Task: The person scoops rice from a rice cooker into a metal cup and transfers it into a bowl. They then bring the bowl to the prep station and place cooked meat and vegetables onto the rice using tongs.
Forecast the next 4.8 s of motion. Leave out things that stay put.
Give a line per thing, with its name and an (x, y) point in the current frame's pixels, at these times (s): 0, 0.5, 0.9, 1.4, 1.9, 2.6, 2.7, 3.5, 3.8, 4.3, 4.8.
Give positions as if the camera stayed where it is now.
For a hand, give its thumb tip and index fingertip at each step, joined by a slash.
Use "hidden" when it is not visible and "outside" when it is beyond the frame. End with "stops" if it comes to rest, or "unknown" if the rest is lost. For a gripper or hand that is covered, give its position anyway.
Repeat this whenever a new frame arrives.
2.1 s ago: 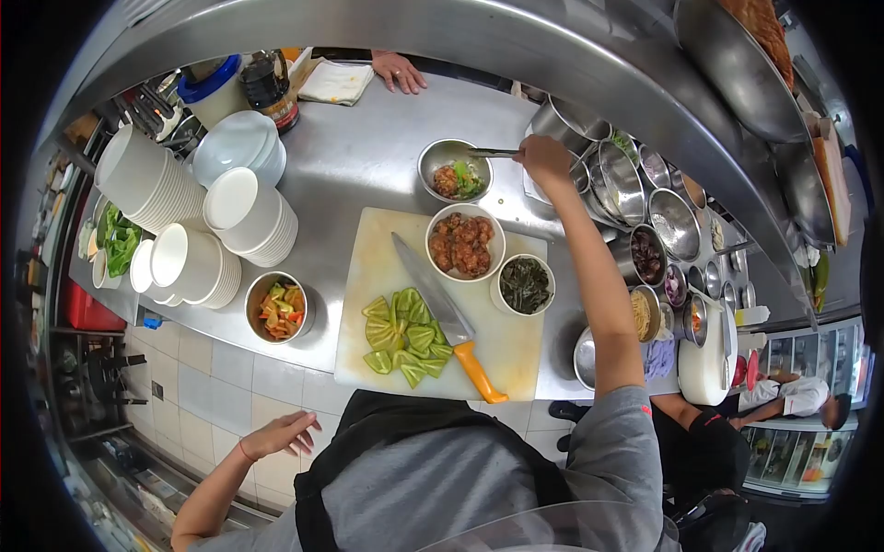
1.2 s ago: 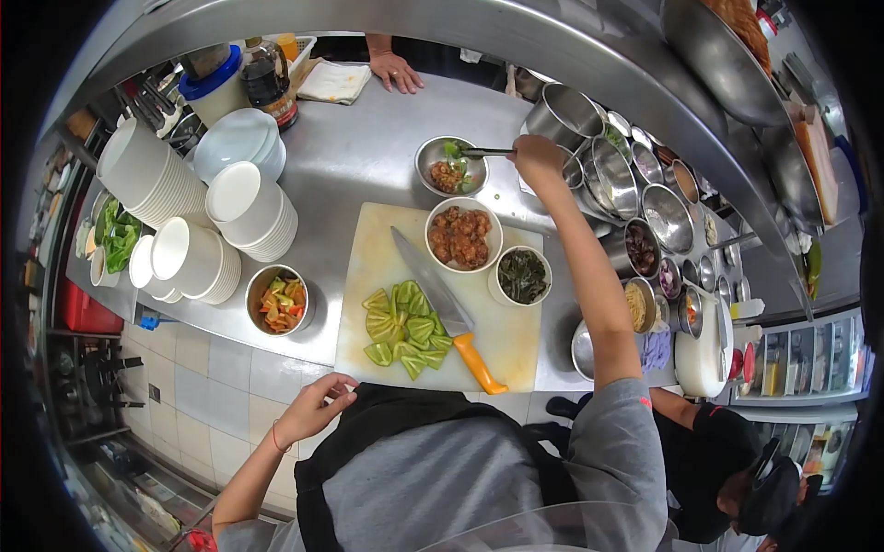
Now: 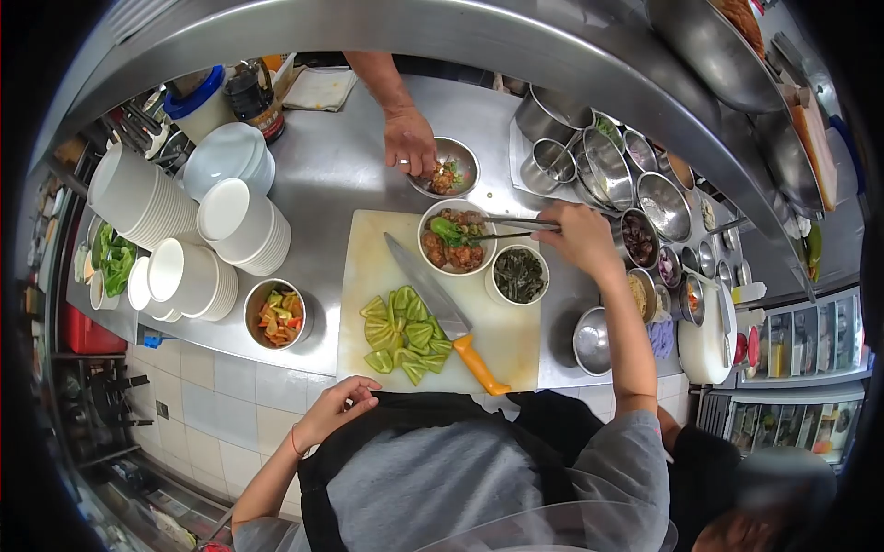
metal tongs: (511, 226) (465, 163) (468, 146) (470, 169) (468, 176) (511, 225) (519, 215) (439, 179) (504, 221) (504, 197) (453, 164)
small steel mixing bowl: (445, 167) (445, 167) (445, 167) (440, 167) (441, 167) (441, 169) (442, 169) (402, 158) (379, 175) (402, 180) (408, 176)
portion of cooked meat pieces: (442, 178) (444, 180) (438, 174) (434, 173) (439, 183) (465, 222) (468, 229) stops
left hand: (375, 405)/(377, 391) (379, 401)/(382, 387) (388, 385)/(390, 366) (415, 185)/(405, 173) (427, 187)/(407, 171) (422, 186)/(411, 176) (424, 183)/(413, 173) (367, 185)/(359, 162) (350, 201)/(340, 183) (366, 208)/(357, 183) (373, 206)/(364, 177)
right hand: (539, 236)/(548, 219) (485, 171)/(487, 161) (479, 146)/(489, 138) (485, 175)/(494, 164) (489, 177)/(494, 173) (536, 242)/(543, 229) (543, 235)/(551, 218) (472, 190)/(473, 178) (534, 232)/(538, 218) (533, 223)/(540, 208) (479, 184)/(483, 172)

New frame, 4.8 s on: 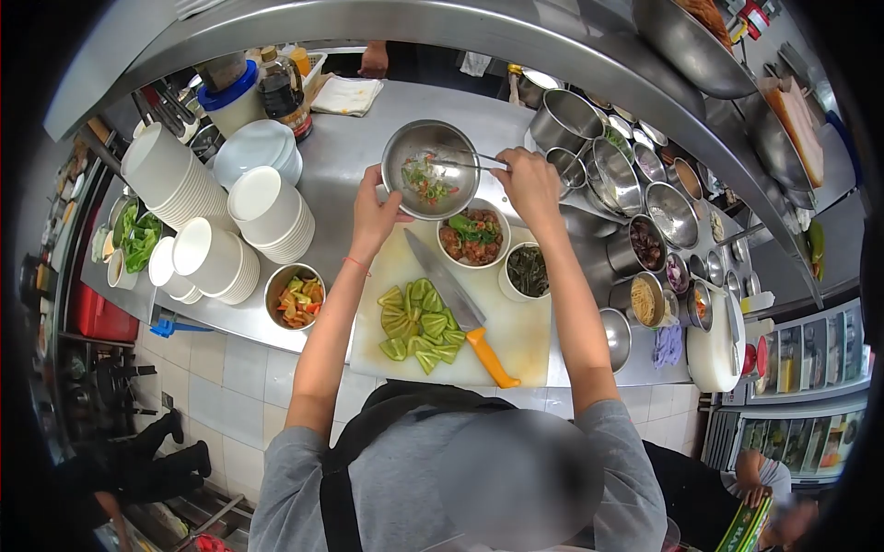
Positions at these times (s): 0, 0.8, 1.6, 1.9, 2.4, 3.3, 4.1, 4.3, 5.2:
metal tongs: (471, 160) (482, 187) (524, 215) (492, 204) (509, 223) (499, 182) (487, 205) (490, 201) (508, 222)
small steel mixing bowl: (431, 168) (448, 160) (462, 169) (467, 165) (464, 166) (472, 169) (470, 173) (473, 174) (480, 171)
left hand: (397, 194)/(391, 169) (414, 187)/(408, 161) (436, 197)/(427, 172) (440, 195)/(429, 171) (436, 196)/(426, 172) (441, 199)/(432, 173) (440, 201)/(432, 175) (445, 201)/(437, 176) (449, 199)/(440, 173)
right hand: (494, 178)/(499, 168) (510, 199)/(517, 193) (544, 226)/(550, 220) (518, 221)/(525, 220) (533, 235)/(538, 229) (521, 203)/(529, 199) (516, 214)/(523, 212) (511, 216)/(517, 210) (535, 237)/(539, 230)

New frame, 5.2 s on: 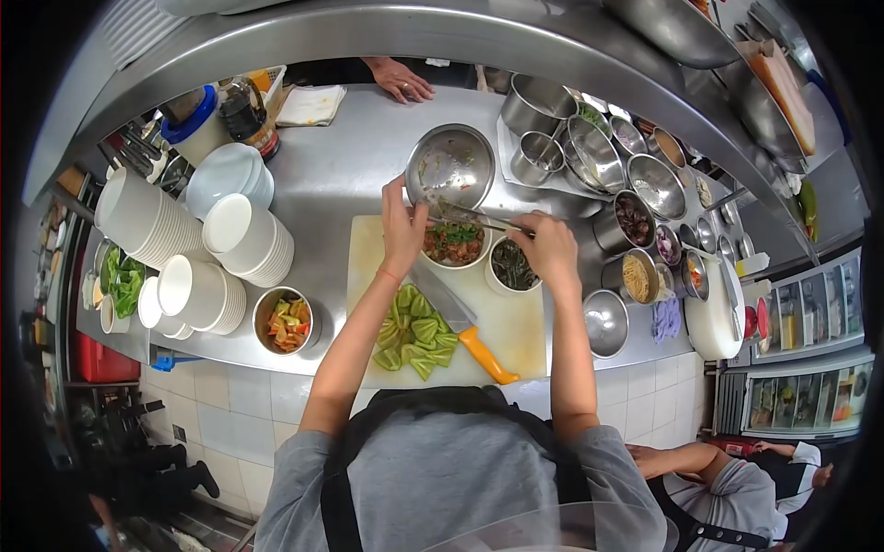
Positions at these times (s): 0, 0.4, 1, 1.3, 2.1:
metal tongs: (485, 219) (508, 216) (501, 219) (514, 230) (502, 250)
small steel mixing bowl: (450, 170) (448, 170) (456, 169) (445, 164) (470, 167)
left hand: (422, 203)/(410, 177) (422, 201)/(410, 176) (427, 198)/(416, 171) (419, 194)/(405, 172) (436, 171)/(428, 169)
right hand: (514, 232)/(518, 223) (532, 230)/(537, 221) (527, 232)/(532, 226) (535, 243)/(542, 233) (514, 296)/(526, 263)

